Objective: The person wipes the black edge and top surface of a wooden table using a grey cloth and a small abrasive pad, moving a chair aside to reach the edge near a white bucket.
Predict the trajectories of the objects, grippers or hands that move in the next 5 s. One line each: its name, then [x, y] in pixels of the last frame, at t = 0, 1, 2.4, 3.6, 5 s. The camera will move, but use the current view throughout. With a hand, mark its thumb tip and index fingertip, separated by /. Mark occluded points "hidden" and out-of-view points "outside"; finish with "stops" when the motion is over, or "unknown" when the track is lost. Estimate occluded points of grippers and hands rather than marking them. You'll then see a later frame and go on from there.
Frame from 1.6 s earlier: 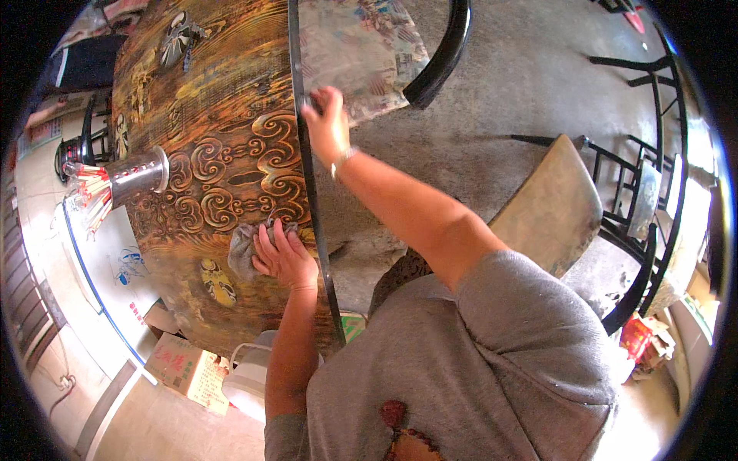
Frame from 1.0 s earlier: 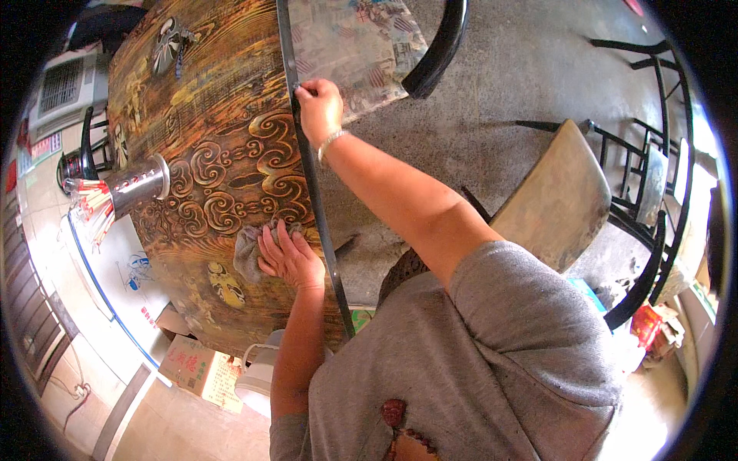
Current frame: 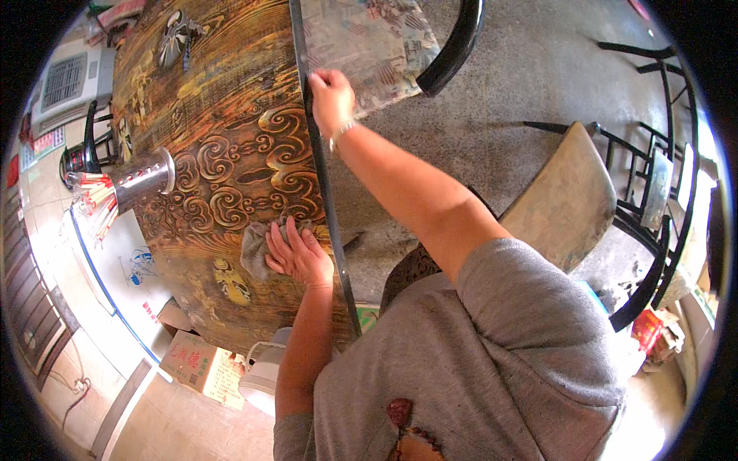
steel wool scouring pad: [314, 83] [308, 97] [307, 125] [326, 214] [351, 251]
left hand: [306, 230]/[290, 219] [306, 229]/[290, 218] [310, 229]/[294, 217] [304, 229]/[289, 218] [300, 215]/[284, 202]
right hand: [312, 77]/[313, 81] [299, 104]/[315, 81] [302, 146]/[300, 122] [324, 229]/[324, 193] [346, 262]/[355, 240]

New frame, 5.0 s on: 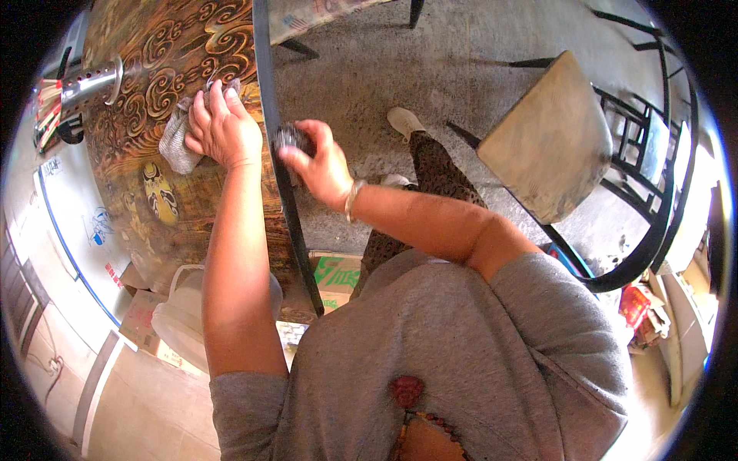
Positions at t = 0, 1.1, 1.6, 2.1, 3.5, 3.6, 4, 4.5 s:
steel wool scouring pad: [292, 141] [281, 106] [281, 123] [265, 82] [268, 18] [268, 17] outside outside
left hand: [232, 92]/[217, 81] [231, 94]/[215, 84] [233, 94]/[217, 84] [234, 100]/[219, 90] [234, 107]/[220, 99] stops
right hand: [284, 153]/[299, 128] [275, 118]/[283, 110] [274, 132]/[283, 123] [260, 90]/[272, 75] [253, 4]/outside [253, 19]/[269, 13] outside outside

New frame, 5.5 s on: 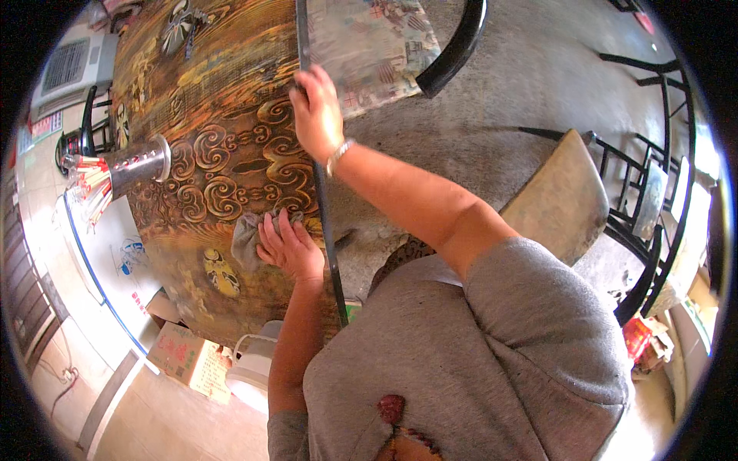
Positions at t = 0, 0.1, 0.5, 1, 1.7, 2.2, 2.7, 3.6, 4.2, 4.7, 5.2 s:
steel wool scouring pad: [299, 88] [300, 69] [299, 74] [319, 174] [323, 143] [331, 216] [338, 238] [320, 201] [328, 196] [375, 170] [346, 171]
right hand: [293, 94]/[302, 76] [290, 76]/[306, 56] [288, 77]/[307, 53] [312, 179]/[329, 154] [323, 143]/[332, 131] [331, 212]/[333, 205] [333, 227]/[338, 226] [312, 207]/[325, 177] [323, 195]/[327, 191] [363, 155]/[365, 146] [347, 149]/[339, 153]

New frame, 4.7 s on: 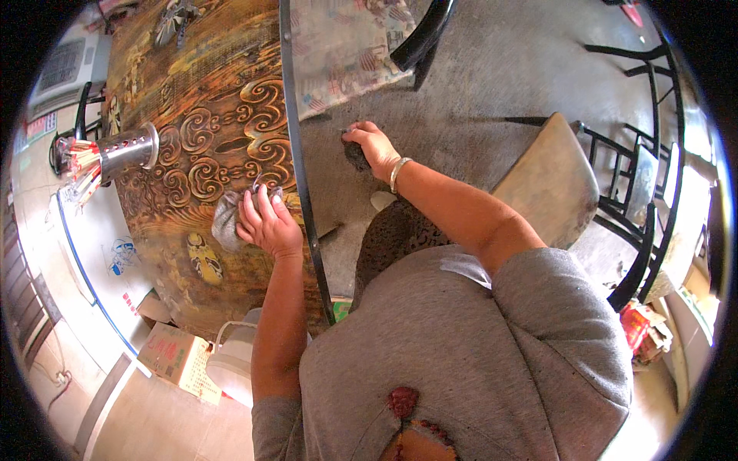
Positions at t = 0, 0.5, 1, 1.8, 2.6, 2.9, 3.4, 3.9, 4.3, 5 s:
steel wool scouring pad: [355, 151] [325, 151] [338, 116] [296, 114] [296, 85] [297, 59] [294, 52] [292, 64] [294, 60] [293, 79]
left hand: [275, 198]/[261, 187] [280, 193]/[266, 181] [276, 205]/[264, 194] [308, 137]/[287, 123] [273, 149]/[267, 150] stops
right hand: [343, 135]/[346, 129] [326, 128]/[319, 134] [333, 95]/[328, 106] [297, 125]/[303, 106] [292, 95]/[306, 85] [293, 71]/[307, 69] [290, 62]/[305, 59] [286, 74]/[300, 67] [292, 71]/[303, 64] [288, 83]/[296, 75]

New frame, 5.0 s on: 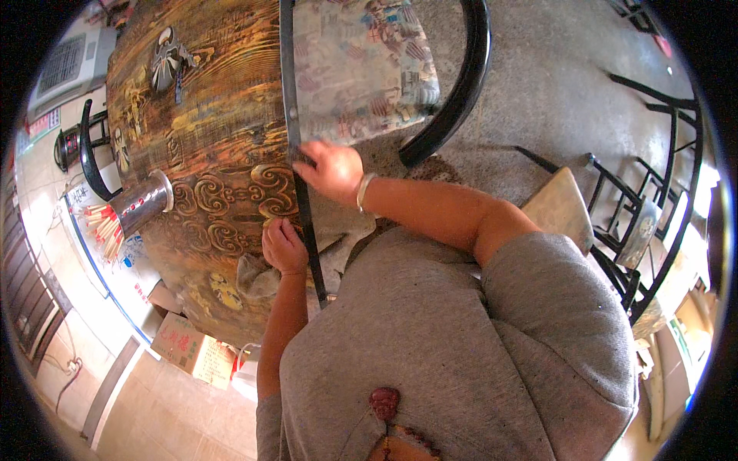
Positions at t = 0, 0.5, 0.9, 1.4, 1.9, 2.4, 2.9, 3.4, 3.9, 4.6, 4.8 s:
steel wool scouring pad: [302, 157] [298, 128] [291, 123] [286, 92] [300, 98] [296, 81] [303, 77] [289, 39] [297, 39] [298, 106] [296, 95]
right hand: [297, 164]/[304, 150] [295, 144]/[305, 129] [291, 140]/[299, 124] [283, 107]/[297, 89] [290, 97]/[310, 93] [292, 83]/[307, 76] [296, 78]/[311, 71] [284, 48]/[300, 44] [293, 42]/[307, 44] [292, 102]/[308, 94] [290, 94]/[306, 83]

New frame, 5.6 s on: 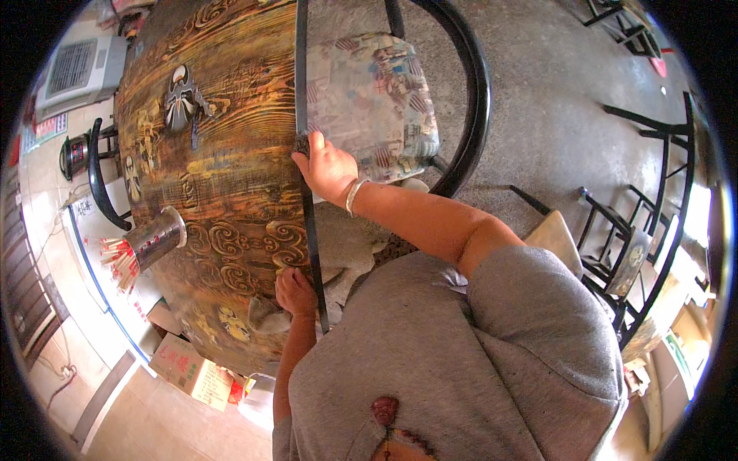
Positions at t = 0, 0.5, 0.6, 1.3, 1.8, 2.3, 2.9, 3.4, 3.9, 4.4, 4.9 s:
steel wool scouring pad: [302, 145] [305, 157] [304, 156] [309, 87] [308, 78] [306, 145] [299, 96] [311, 106] [314, 126] [312, 194] [319, 196]
right hand: [296, 151]/[315, 137] [298, 163]/[316, 145] [299, 166]/[317, 154] [310, 91]/[316, 84] [308, 83]/[313, 76] [302, 155]/[310, 131] [294, 114]/[308, 91] [309, 111]/[318, 105] [313, 134]/[321, 126] [309, 203]/[315, 185] [312, 207]/[327, 190]

